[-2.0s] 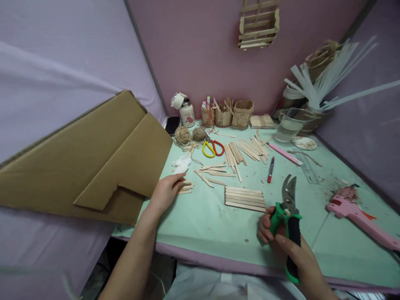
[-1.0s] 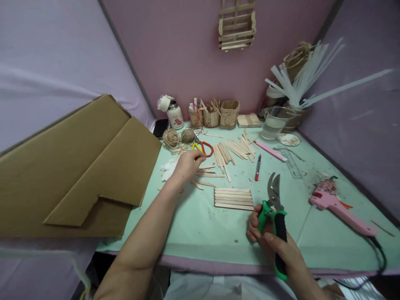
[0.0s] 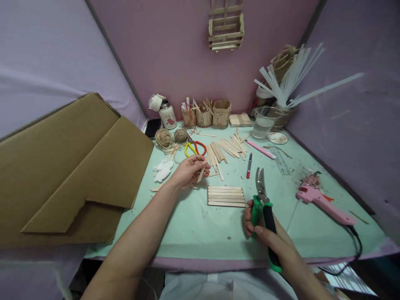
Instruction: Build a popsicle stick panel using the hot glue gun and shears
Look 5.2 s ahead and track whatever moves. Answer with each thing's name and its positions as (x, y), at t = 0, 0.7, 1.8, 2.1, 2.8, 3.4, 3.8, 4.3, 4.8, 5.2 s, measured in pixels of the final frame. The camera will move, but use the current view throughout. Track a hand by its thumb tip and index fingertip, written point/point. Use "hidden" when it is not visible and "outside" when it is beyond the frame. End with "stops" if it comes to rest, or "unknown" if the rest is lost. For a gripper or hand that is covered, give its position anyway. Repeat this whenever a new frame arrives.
green and black shears: (262, 208) (250, 186) (254, 187) stops
wooden popsicle stick: (202, 172) (211, 179) (231, 181) (236, 184) (221, 180) (227, 190) (226, 201) (230, 194) (221, 188) (224, 190)
left hand: (209, 161)/(204, 160) (219, 174)/(218, 170) (226, 184)/(235, 182) (235, 189)/(245, 185) (227, 175)/(224, 170) (231, 178)/(227, 180) (232, 190)/(234, 189) (229, 196)/(233, 196) (227, 178)/(222, 176) (229, 180)/(222, 178)
right hand: (255, 219)/(249, 204) (244, 196)/(257, 179) (235, 182)/(238, 188) (241, 185)/(248, 192) (289, 269)/outside (238, 191)/(237, 188) (237, 186)/(233, 189) (266, 175)/(262, 180) (274, 250)/(293, 264) (233, 205)/(232, 211)

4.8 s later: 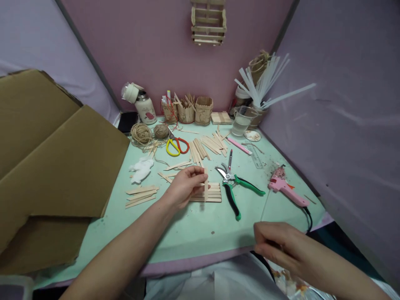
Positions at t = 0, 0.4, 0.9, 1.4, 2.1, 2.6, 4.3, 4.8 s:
green and black shears: (234, 183) (234, 183) (234, 183) (234, 184) (249, 218) (242, 221) hidden hidden
wooden popsicle stick: (206, 186) (208, 188) (208, 186) (199, 185) (213, 186) (215, 192) outside outside
left hand: (211, 176)/(206, 174) (213, 178)/(206, 176) (210, 178)/(206, 176) (207, 177)/(205, 175) (223, 187)/(220, 192) (223, 194)/(220, 201) outside outside
right hand: (254, 240)/(270, 250) (217, 202)/(216, 208) (227, 193)/(238, 178) (234, 199)/(244, 175) (262, 241)/(239, 214) (245, 236)/(231, 216) unknown

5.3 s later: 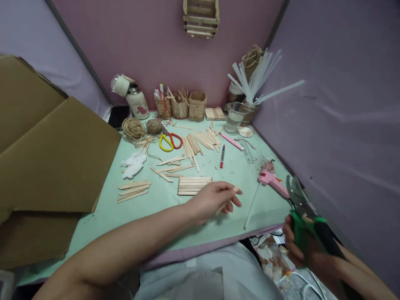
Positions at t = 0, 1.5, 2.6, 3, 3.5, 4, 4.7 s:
green and black shears: (308, 225) (235, 175) (230, 176) stops
wooden popsicle stick: (226, 202) (131, 178) hidden hidden hidden hidden hidden
left hand: (243, 194)/(243, 197) (130, 178)/(137, 176) (182, 159)/(183, 161) (166, 148)/(162, 145) (176, 157)/(177, 154) (169, 162)/(171, 162) (181, 157)/(176, 159)
right hand: (303, 251)/(286, 232) (228, 185)/(234, 178) (226, 186)/(236, 172) stops

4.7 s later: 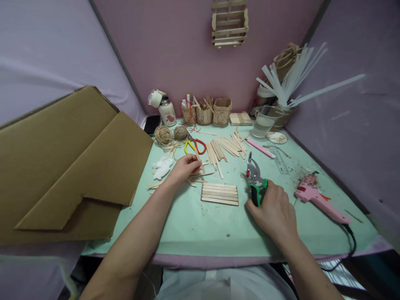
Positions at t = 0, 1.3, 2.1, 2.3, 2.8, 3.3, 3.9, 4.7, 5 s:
green and black shears: (257, 187) (257, 186) (260, 203) (255, 206) (252, 210) (253, 215) (249, 218) (261, 226) (276, 238)
wooden popsicle stick: (198, 160) (208, 172) (218, 174) (221, 176) (218, 179) (226, 182) (228, 189) (238, 197) (252, 204)
left hand: (204, 162)/(200, 164) (208, 171)/(212, 166) (218, 177)/(220, 171) (224, 180)/(227, 175) (220, 174)/(227, 176) (231, 185)/(226, 186) (235, 190)/(233, 194) (247, 199)/(242, 205) (265, 207)/(259, 214)
right hand: (252, 196)/(265, 182) (254, 196)/(265, 183) (255, 215)/(247, 194) (252, 219)/(244, 195) (254, 229)/(242, 204) (256, 233)/(242, 207) (252, 235)/(240, 217) (262, 246)/(250, 231) (279, 260)/(267, 250)

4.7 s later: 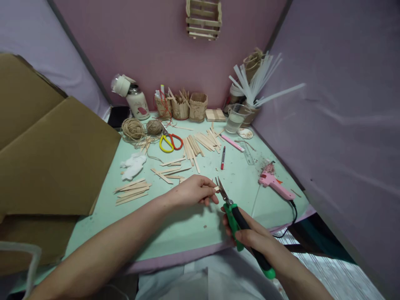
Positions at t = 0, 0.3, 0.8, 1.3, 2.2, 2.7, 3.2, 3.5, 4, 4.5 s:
green and black shears: (233, 214) (245, 222) (291, 268) (260, 216) (233, 170) stops
wooden popsicle stick: (213, 190) (226, 195) (266, 229) (269, 228) (196, 177) (199, 182) (202, 183) (203, 179) (195, 175) (189, 172)
left hand: (222, 191)/(217, 198) (237, 196)/(231, 203) (278, 235)/(271, 240) (281, 236)/(271, 238) (201, 172)/(201, 166) (206, 174)/(207, 171) (212, 178)/(214, 175) (208, 179)/(211, 174) (197, 171)/(202, 165) (193, 164)/(196, 162)
right hand: (234, 232)/(225, 220) (248, 241)/(239, 234) outside/(277, 265) unknown

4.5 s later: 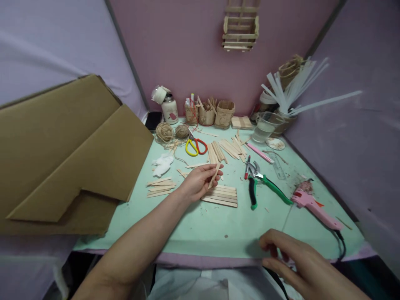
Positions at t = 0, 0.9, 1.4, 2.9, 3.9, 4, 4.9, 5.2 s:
green and black shears: (260, 181) (260, 181) (260, 181) (260, 181) (258, 180) (257, 180) (259, 217) (273, 198)
wooden popsicle stick: (214, 176) (155, 177) (160, 179) hidden hidden hidden hidden hidden
pointed wooden popsicle stick: (181, 174) (181, 174) (181, 174) (197, 168) (197, 170) (197, 169) (221, 175) (165, 172)
left hand: (219, 169)/(221, 167) (160, 168)/(163, 172) (164, 180)/(168, 179) (204, 166)/(198, 165) (204, 169)/(197, 168) (204, 168)/(198, 169) (219, 171)/(212, 170) (167, 172)/(162, 171)
right hand: (263, 255)/(263, 255) (216, 225)/(213, 228) (215, 225)/(212, 228) (216, 224)/(214, 228) (246, 191)/(269, 176) (250, 191)/(270, 176) (264, 238)/(251, 208) (263, 210)/(275, 190)

